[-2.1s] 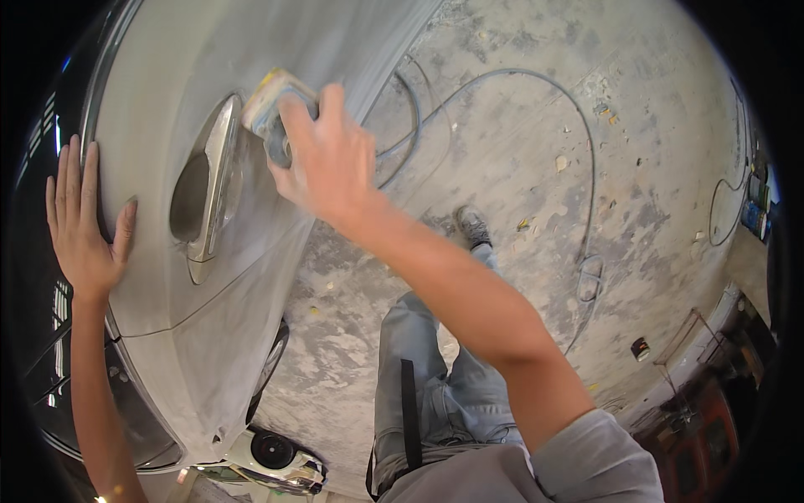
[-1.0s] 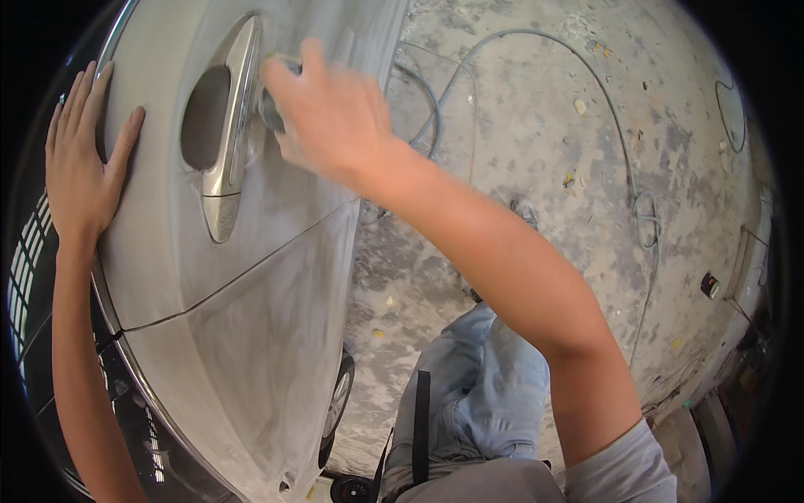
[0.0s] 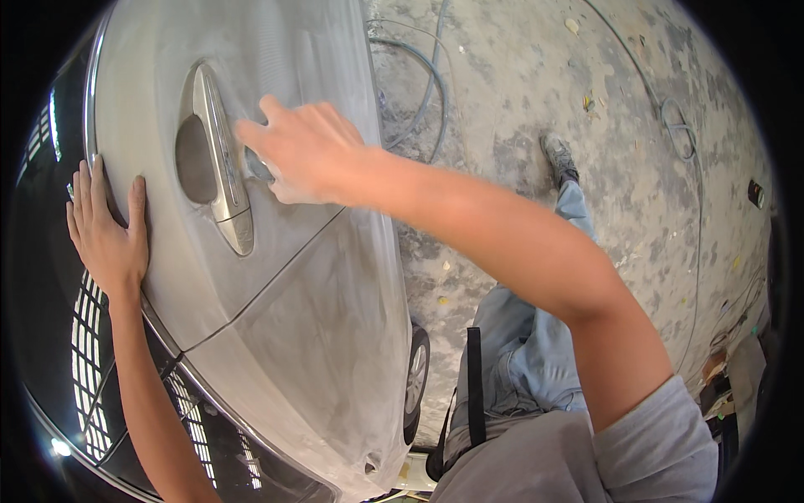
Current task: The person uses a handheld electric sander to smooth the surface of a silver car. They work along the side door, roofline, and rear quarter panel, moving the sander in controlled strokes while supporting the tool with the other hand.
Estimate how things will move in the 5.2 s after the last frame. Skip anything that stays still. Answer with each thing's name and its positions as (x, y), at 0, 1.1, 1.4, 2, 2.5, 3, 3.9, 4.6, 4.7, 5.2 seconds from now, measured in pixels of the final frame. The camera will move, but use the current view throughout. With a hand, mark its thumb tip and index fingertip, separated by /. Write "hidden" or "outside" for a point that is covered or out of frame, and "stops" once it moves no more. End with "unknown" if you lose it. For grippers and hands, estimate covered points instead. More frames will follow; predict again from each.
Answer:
handheld air sander with yellow pad: (260, 158) (300, 235) (290, 282) (207, 258) (190, 234) (170, 204) (199, 205) (184, 136) (173, 143) outside
right hand: (287, 172)/(264, 140) (293, 251)/(312, 218) (293, 302)/(302, 265) (209, 281)/(226, 237) (184, 253)/(208, 201) (150, 229)/(189, 173) (185, 207)/(227, 197) (164, 156)/(204, 112) (167, 173)/(191, 114) unknown

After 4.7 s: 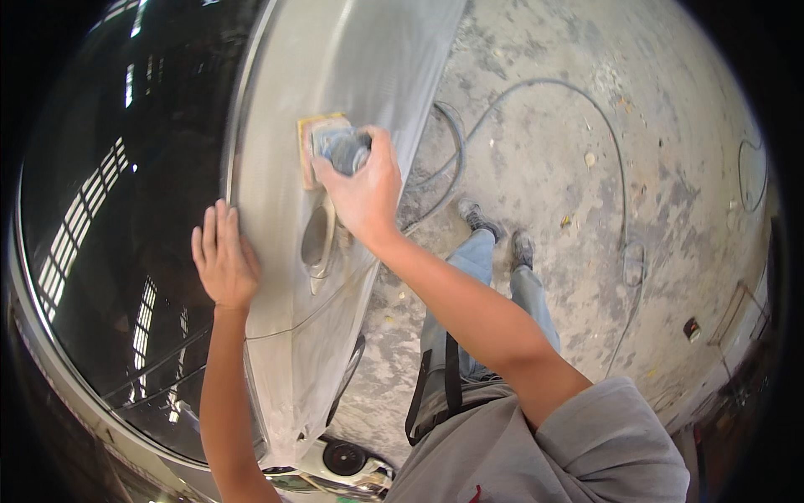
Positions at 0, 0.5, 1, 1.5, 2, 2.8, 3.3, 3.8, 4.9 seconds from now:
handheld air sander with yellow pad: (333, 150) (406, 15) (474, 94) (523, 43) outside hidden hidden hidden hidden
left hand: (237, 238)/(230, 208) (266, 236)/(260, 197) (337, 205)/(304, 173) (332, 270)/(294, 275) (83, 378)/(90, 410) (63, 354)/(59, 351) stops
right hand: (318, 167)/(355, 140) (381, 19)/outside (472, 111)/(490, 62) (527, 71)/(526, 4) outside unknown

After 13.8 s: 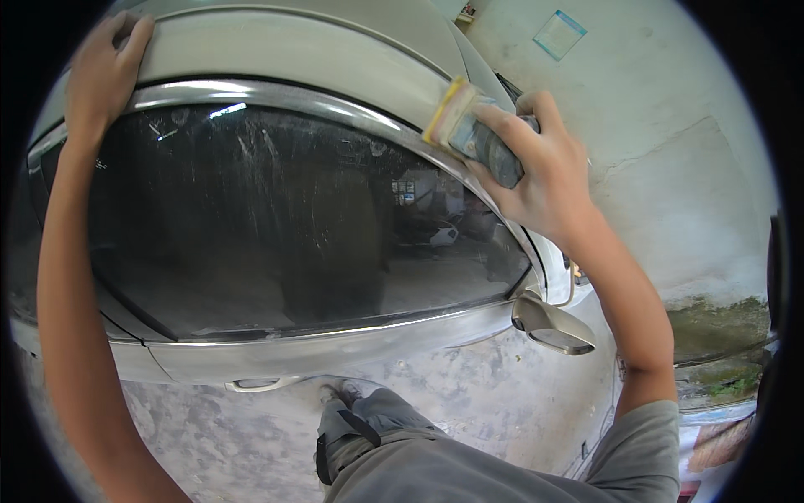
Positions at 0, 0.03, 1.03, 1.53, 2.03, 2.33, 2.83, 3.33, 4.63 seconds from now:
handheld air sander with yellow pad: (477, 135) (478, 133) hidden hidden hidden hidden hidden (136, 22) (121, 35)

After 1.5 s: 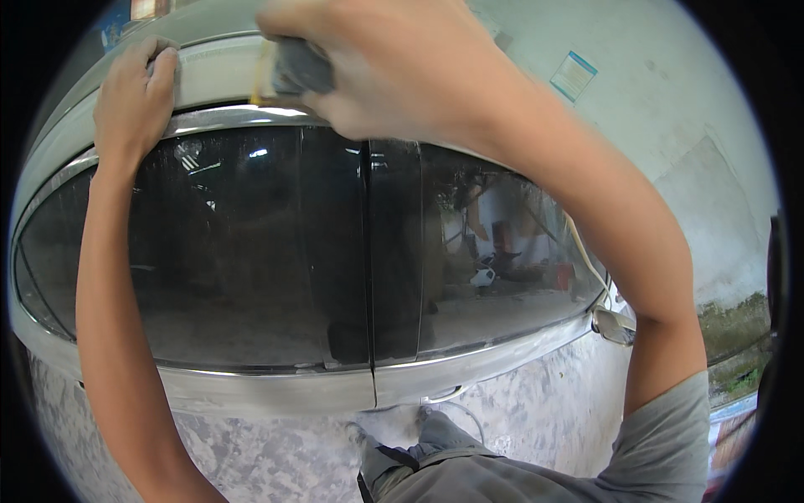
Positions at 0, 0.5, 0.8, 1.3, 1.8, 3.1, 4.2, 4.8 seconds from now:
handheld air sander with yellow pad: (291, 69) (459, 73) (481, 88) (326, 34) (562, 124) (541, 115) (613, 187) (604, 183)
left hand: (166, 50)/(165, 46) (169, 54)/(162, 54) (175, 57)/(166, 61) (159, 65)/(159, 63) (144, 74)/(142, 75) (127, 83)/(130, 83) (460, 82)/(430, 60) (457, 78)/(436, 78)
right hand: (339, 66)/(320, 37) (462, 101)/(459, 48) (480, 112)/(478, 63) (301, 43)/(304, 16) (561, 140)/(549, 103) (550, 129)/(531, 94) (617, 199)/(608, 172) (610, 193)/(599, 166)

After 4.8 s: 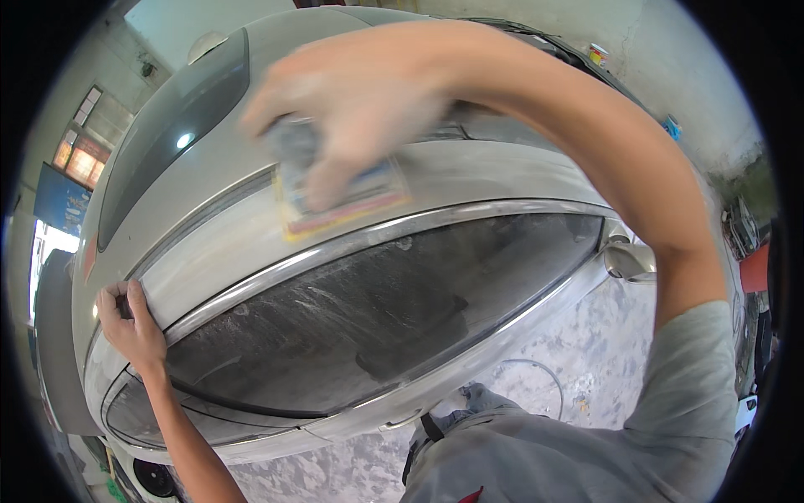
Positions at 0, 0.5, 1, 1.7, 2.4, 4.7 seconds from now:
handheld air sander with yellow pad: (327, 176) (484, 142) (389, 151) (447, 140) (148, 286) hidden
left hand: (129, 281)/(128, 292) (126, 285)/(128, 296) (127, 285)/(128, 294) (130, 281)/(131, 292) (123, 317)/(120, 300) (472, 424)/(457, 399)
right hand: (340, 189)/(311, 144) (496, 164)/(462, 121) (406, 174)/(369, 132) (455, 162)/(423, 122) (153, 310)/(139, 265) unknown

